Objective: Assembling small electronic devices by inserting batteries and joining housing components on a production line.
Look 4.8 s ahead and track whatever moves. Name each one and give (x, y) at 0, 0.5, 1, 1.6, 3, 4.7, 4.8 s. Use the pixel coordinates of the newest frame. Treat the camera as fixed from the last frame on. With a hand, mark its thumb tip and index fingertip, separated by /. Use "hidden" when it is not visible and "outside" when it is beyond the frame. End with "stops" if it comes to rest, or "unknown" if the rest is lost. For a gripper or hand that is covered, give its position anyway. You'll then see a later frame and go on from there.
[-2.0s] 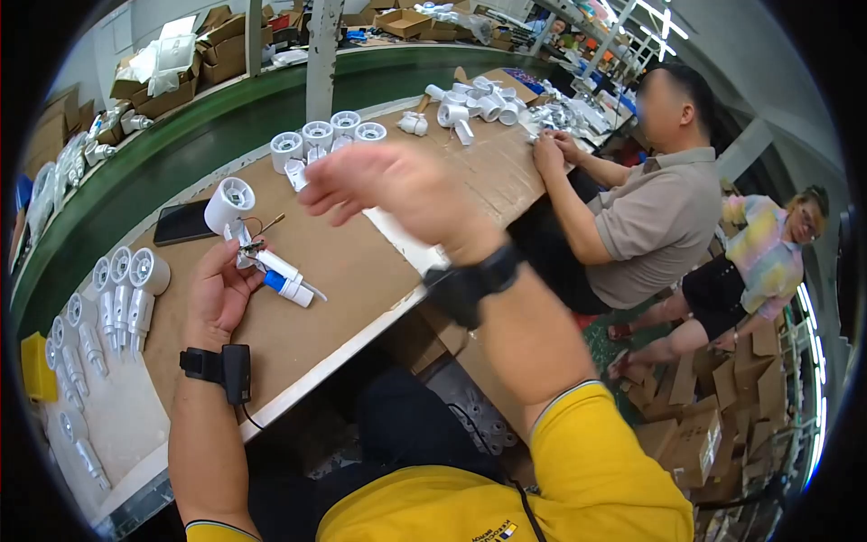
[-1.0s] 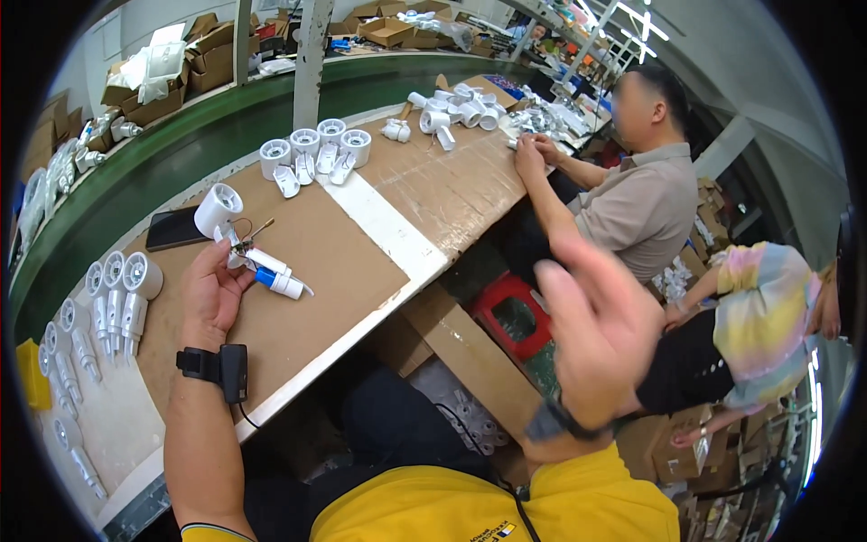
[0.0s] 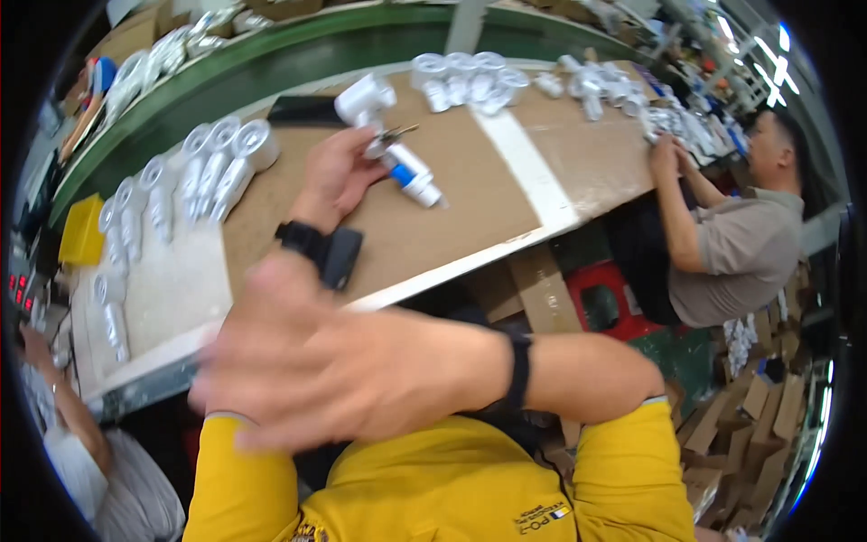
white handheld fan assembly with blue battery: (381, 137) (355, 144) (333, 133) (332, 115) (339, 135) (324, 143) (324, 145)
left hand: (361, 129)/(371, 131) (340, 137)/(353, 137) (327, 138)/(342, 132) (320, 128)/(329, 116) (333, 137)/(321, 123) (309, 143)/(316, 150) (308, 145)/(316, 146)
right hand: (325, 417)/(271, 430) (665, 34)/(712, 13) (361, 190)/(355, 126) (353, 127)/(348, 108) (361, 129)/(356, 121) (333, 155)/(328, 142) (333, 153)/(327, 141)

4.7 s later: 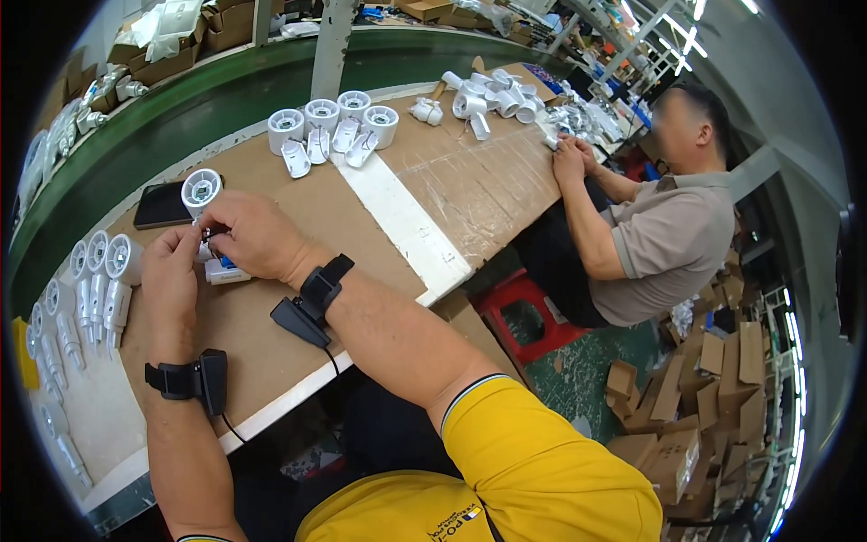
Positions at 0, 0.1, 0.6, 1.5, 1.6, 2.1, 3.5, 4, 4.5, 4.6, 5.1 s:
white handheld fan assembly with blue battery: (206, 228) (206, 229) (207, 227) (214, 213) (212, 212) (215, 215) (215, 210) (216, 210) stops
left hand: (192, 229)/(201, 233) (192, 230)/(202, 228) (187, 239)/(192, 233) (205, 220)/(209, 204) (204, 220)/(209, 204) (206, 222)/(211, 207) (205, 219)/(215, 206) (203, 216)/(216, 205) (206, 218)/(217, 208) stops
right hand: (216, 241)/(208, 228) (215, 239)/(206, 228) (217, 235)/(214, 224) (223, 223)/(217, 208) (222, 222)/(217, 207) (222, 222)/(219, 210) (227, 211)/(225, 202) (227, 211)/(226, 199) (227, 210)/(227, 199) (226, 210)/(227, 199) (236, 208)/(232, 196)

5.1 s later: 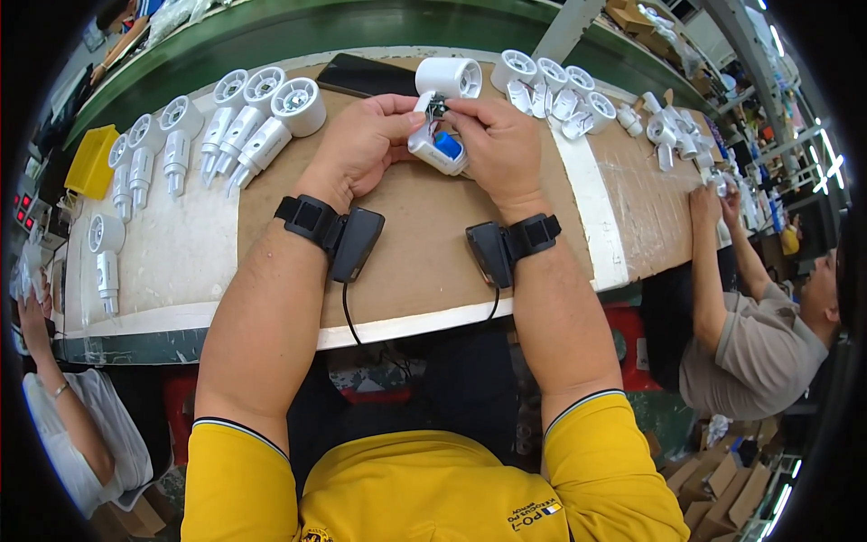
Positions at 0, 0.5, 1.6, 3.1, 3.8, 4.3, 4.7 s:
white handheld fan assembly with blue battery: (436, 110) (439, 109) (440, 94) (417, 118) (419, 106) (410, 103) (421, 108)
left hand: (423, 111)/(429, 107) (424, 112)/(428, 105) (447, 113)/(431, 91) (405, 115)/(417, 114) (394, 108)/(408, 107) (384, 106)/(399, 104) (393, 109)/(411, 108)
right hand: (454, 116)/(453, 103) (456, 113)/(455, 104) (458, 103)/(454, 98) (434, 125)/(431, 113) (434, 118)/(430, 115) (431, 115)/(424, 112) (438, 115)/(432, 110)

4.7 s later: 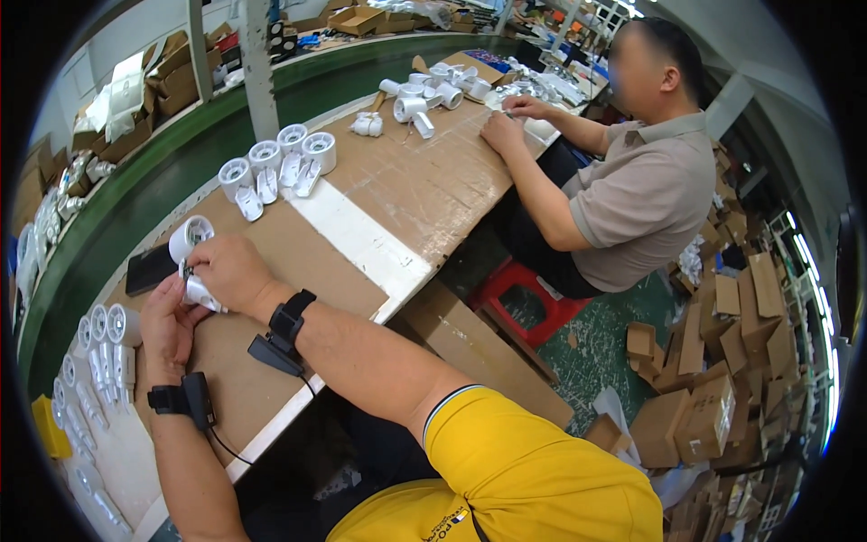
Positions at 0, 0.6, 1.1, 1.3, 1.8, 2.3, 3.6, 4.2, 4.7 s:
left hand: (175, 280)/(188, 268) (181, 265)/(194, 253) (182, 268)/(191, 257) (181, 269)/(191, 258) (182, 270)/(193, 257) (182, 270)/(192, 256) (189, 268)/(192, 250) (177, 278)/(173, 266) (174, 272)/(170, 253)
right hand: (196, 267)/(193, 265) (207, 255)/(201, 248) (205, 255)/(200, 250) (203, 255)/(198, 249) (202, 256)/(197, 250) (203, 257)/(198, 251) (202, 255)/(199, 249) (189, 265)/(189, 261) (187, 266)/(188, 258)

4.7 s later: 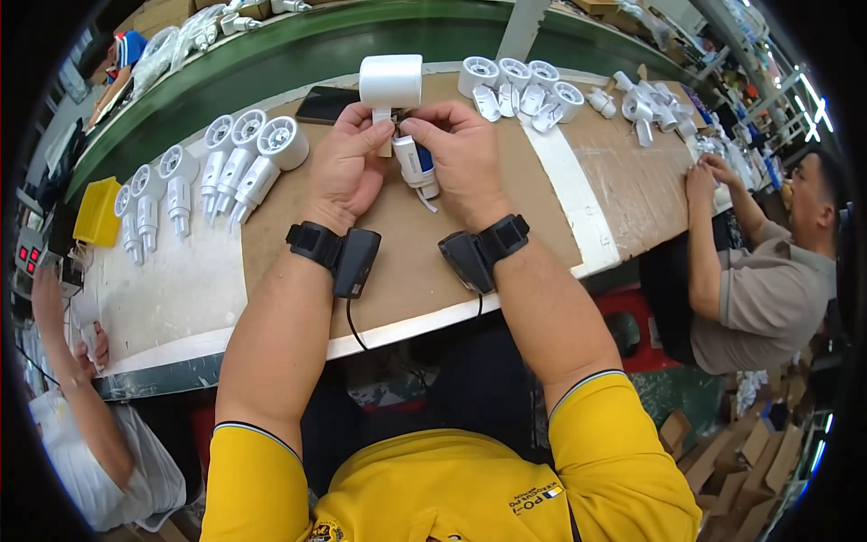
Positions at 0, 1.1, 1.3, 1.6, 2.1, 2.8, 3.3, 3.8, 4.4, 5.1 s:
white handheld fan assembly with blue battery: (398, 119) (399, 124) (397, 128) (378, 132) (386, 128) (409, 118) (415, 118) (429, 115) (433, 116) (425, 115)
left hand: (383, 123)/(382, 103) (385, 119)/(394, 112) (381, 124)/(389, 114) (360, 127)/(376, 115) (373, 122)/(384, 108) (406, 121)/(393, 103) (416, 120)/(400, 108) (428, 124)/(408, 113) (433, 129)/(408, 113) (425, 124)/(401, 112)
right hand: (407, 124)/(409, 117) (400, 126)/(398, 119) (392, 130)/(394, 124) (386, 136)/(389, 131) (394, 130)/(395, 123) (421, 116)/(418, 110) (437, 117)/(426, 110) (448, 113)/(437, 107) stops

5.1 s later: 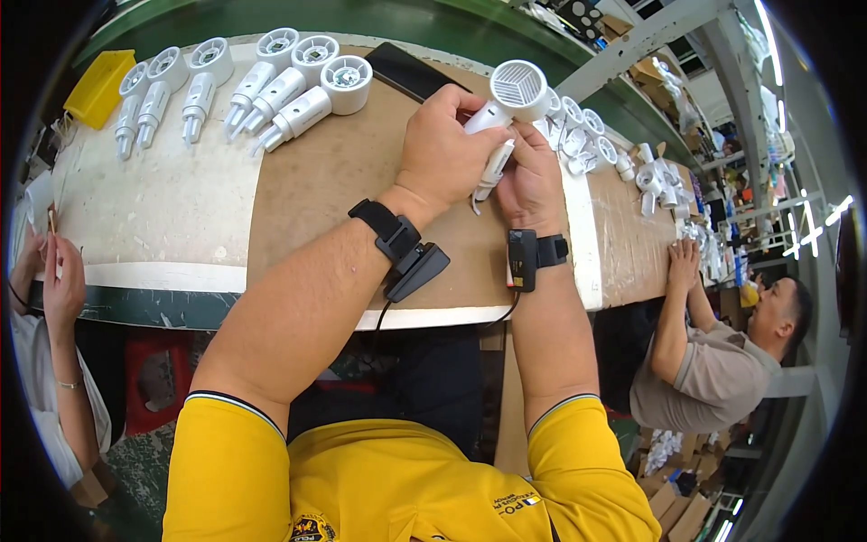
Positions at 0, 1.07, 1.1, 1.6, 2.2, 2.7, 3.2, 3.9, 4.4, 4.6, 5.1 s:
white handheld fan assembly with blue battery: (499, 122) (480, 134) (480, 135) (469, 119) (461, 107) (464, 110) (466, 117) (462, 114) (469, 110) (471, 116) (477, 136)
left hand: (501, 132)/(481, 110) (469, 124)/(479, 124) (469, 124)/(479, 124) (460, 114)/(467, 106) (458, 101)/(461, 83) (463, 107)/(461, 77) (464, 117)/(465, 69) (462, 115)/(466, 87) (465, 107)/(465, 91) (467, 109)/(472, 105) (479, 125)/(486, 138)
right hand: (511, 130)/(504, 116) (495, 135)/(493, 123) (495, 135)/(493, 123) (473, 138)/(481, 116) (480, 133)/(488, 105) (482, 140)/(475, 114) (477, 145)/(468, 122) (476, 152)/(464, 138) (467, 139)/(481, 119) (483, 133)/(494, 117) (491, 135)/(490, 130)

